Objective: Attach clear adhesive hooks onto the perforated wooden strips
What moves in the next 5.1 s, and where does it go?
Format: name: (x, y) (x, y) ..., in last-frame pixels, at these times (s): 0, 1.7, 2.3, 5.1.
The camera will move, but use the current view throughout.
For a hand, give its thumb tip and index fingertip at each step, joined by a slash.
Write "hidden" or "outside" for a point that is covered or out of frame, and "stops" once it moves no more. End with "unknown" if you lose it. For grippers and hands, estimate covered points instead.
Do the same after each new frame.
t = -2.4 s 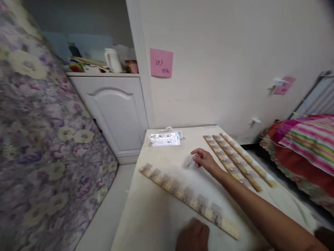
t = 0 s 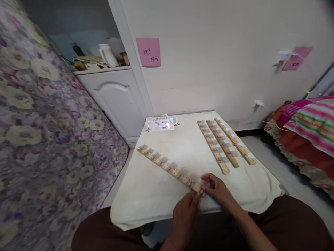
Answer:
perforated wooden strip: (170, 169) (171, 172) (171, 170) (200, 148)
left hand: (193, 207)/(200, 195) (164, 233)/(173, 222) (187, 211)/(187, 203) unknown
right hand: (204, 187)/(203, 180) (207, 202)/(209, 192) (204, 197)/(208, 193) (205, 170)/(207, 172)

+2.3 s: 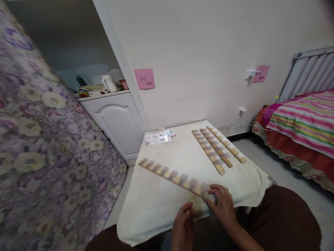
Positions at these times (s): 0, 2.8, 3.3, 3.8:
perforated wooden strip: (173, 178) (197, 154) stops
right hand: (207, 198)/(209, 194) (203, 172)/(206, 175) (204, 171)/(208, 174) (208, 175)/(211, 173)

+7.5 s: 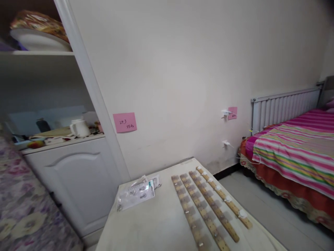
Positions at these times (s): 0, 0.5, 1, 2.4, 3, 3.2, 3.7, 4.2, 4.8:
perforated wooden strip: (189, 211) (189, 211) (189, 211) (189, 211) (194, 215) stops

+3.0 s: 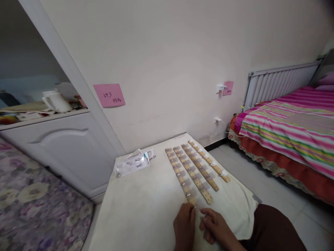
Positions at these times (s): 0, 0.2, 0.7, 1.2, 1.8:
left hand: (192, 210)/(195, 211) (191, 210)/(194, 213) (191, 207)/(193, 212) (191, 206)/(193, 208) (188, 205)/(186, 200)
right hand: (201, 215)/(199, 213) (201, 215)/(200, 213) (197, 214)/(199, 213) (196, 210)/(200, 212) (195, 209)/(201, 208)

